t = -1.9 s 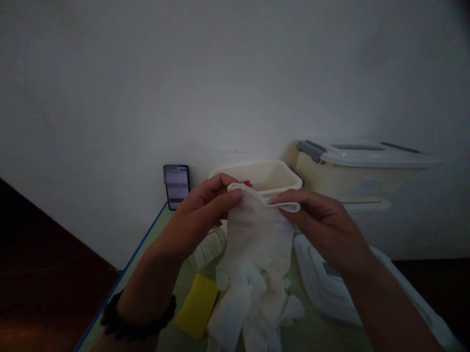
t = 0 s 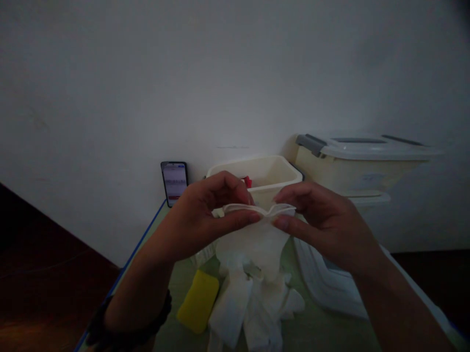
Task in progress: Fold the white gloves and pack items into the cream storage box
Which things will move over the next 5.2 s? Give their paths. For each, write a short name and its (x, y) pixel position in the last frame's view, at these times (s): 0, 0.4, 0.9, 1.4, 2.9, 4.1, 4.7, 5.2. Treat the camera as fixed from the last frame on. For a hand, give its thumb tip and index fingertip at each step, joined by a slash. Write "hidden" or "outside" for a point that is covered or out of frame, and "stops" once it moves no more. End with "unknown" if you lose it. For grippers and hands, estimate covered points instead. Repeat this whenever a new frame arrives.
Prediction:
white glove: (251, 242) (251, 245) (250, 245) (255, 244) (260, 245) (259, 252) (255, 254) (256, 250)
left hand: (259, 219)/(246, 206) (265, 229)/(254, 213) (261, 223)/(253, 216) (265, 224)/(257, 214) (263, 226)/(259, 221) (267, 236)/(260, 228) (262, 234)/(260, 239) (265, 226)/(260, 233)
right hand: (273, 221)/(273, 208) (272, 223)/(278, 217) (267, 231)/(272, 216) (272, 219)/(276, 219) (276, 218)/(275, 221) (267, 227)/(266, 233) (264, 236)/(264, 243) (266, 231)/(269, 241)

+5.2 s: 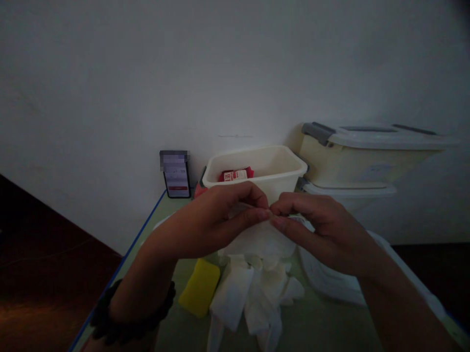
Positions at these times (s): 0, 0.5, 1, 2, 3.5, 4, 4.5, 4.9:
white glove: (260, 239) (274, 234) (281, 229) (287, 205) (274, 234) (273, 237) stops
left hand: (269, 214)/(264, 222) (276, 224)/(264, 198) (275, 206)/(275, 195) (256, 242)/(249, 250) (267, 203)/(266, 208) (269, 208)/(264, 210) (268, 210)/(263, 214) (268, 211)/(260, 210)
right hand: (270, 220)/(273, 230) (291, 203)/(294, 215) (313, 175)/(312, 183) (335, 155)/(329, 163) (274, 207)/(278, 217) (273, 209)/(276, 212) (271, 212)/(275, 218) (271, 212)/(273, 216)

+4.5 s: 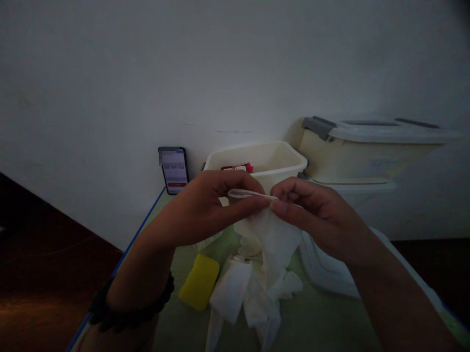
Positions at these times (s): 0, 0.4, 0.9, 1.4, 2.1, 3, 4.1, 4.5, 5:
white glove: (270, 233) (272, 233) (273, 226) (269, 226) (262, 225) (266, 227) (268, 233) (269, 230) (282, 233)
left hand: (266, 204)/(261, 208) (266, 205)/(258, 204) (267, 197)/(260, 194) (263, 204)/(267, 196) (265, 197)/(268, 197) (265, 211)/(259, 199) (256, 213)/(253, 206) (249, 213)/(250, 208) (252, 215)/(257, 209)
right hand: (269, 205)/(273, 212) (269, 206)/(271, 210) (275, 193)/(284, 193) (276, 190)/(283, 190) (273, 197)/(277, 197) (269, 200)/(269, 198) (278, 211)/(278, 200) (280, 210)/(278, 207) (304, 210)/(310, 208)

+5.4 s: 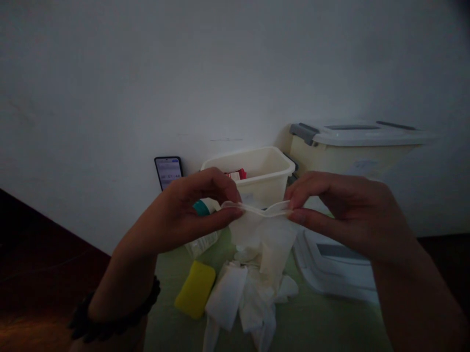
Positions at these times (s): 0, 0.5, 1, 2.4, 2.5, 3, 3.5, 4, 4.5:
white glove: (266, 238) (263, 237) (265, 234) (259, 242) (259, 243) (266, 251) (259, 242) (261, 233) (257, 226)
left hand: (236, 216)/(235, 208) (237, 221)/(236, 216) (233, 218)/(233, 214) (235, 228)/(221, 226) (235, 231)/(219, 229) (248, 248)/(216, 239) (238, 236)/(245, 230) (234, 217)/(230, 216) (233, 200)/(231, 193)
right hand: (287, 216)/(293, 214) (281, 207)/(285, 208) (287, 197)/(290, 204) (269, 236)/(295, 244) (273, 236)/(299, 246) (266, 234)/(292, 244) (266, 230)/(284, 227) (282, 216)/(289, 216) (283, 206)/(290, 203)

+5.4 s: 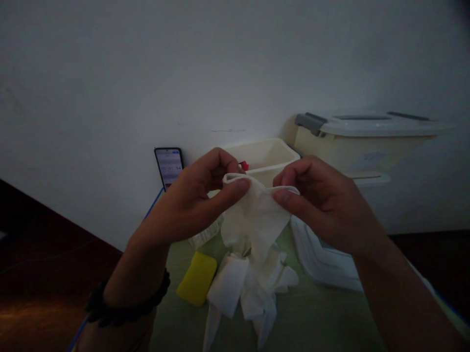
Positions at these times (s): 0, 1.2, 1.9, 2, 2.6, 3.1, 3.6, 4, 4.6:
white glove: (256, 215) (283, 211) (291, 208) (292, 207) (250, 201) (244, 215) (247, 219) (255, 222) (241, 214)
left hand: (247, 185)/(236, 181) (285, 178)/(262, 193) (284, 182)/(271, 199) (286, 185)/(276, 199) (251, 176)/(240, 190) (254, 175)/(240, 186) (255, 179)/(240, 181) (254, 179)/(239, 184) (245, 175)/(235, 180)
right hand: (274, 195)/(284, 191) (294, 174)/(303, 171) (294, 179)/(302, 177) (295, 181)/(304, 179) (254, 186)/(260, 189) (251, 189)/(257, 192) (260, 181)/(265, 182) (260, 184)/(265, 184) (261, 173)/(260, 182)

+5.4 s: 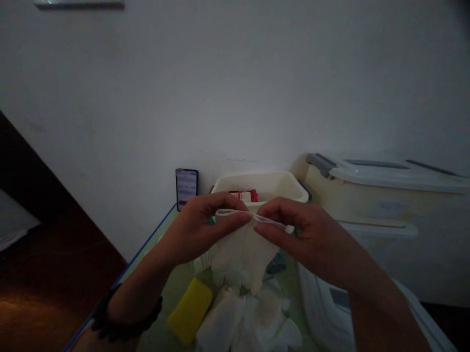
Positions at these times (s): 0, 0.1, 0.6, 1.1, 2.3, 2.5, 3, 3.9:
white glove: (244, 252) (247, 248) (236, 231) (248, 234) (261, 235) (259, 236) (253, 235) (258, 238)
left hand: (250, 217)/(247, 218) (251, 217)/(247, 216) (248, 188)/(239, 186) (260, 198)/(247, 193) (270, 202)/(259, 203) (276, 204)/(267, 205) (271, 206)/(282, 199) (271, 214)/(265, 196)
right hand: (256, 224)/(254, 228) (258, 217)/(255, 227) (263, 200)/(262, 204) (266, 203)/(269, 204) (272, 201)/(286, 202) (268, 205)/(278, 205) (272, 206)/(279, 196) (268, 213)/(265, 203)

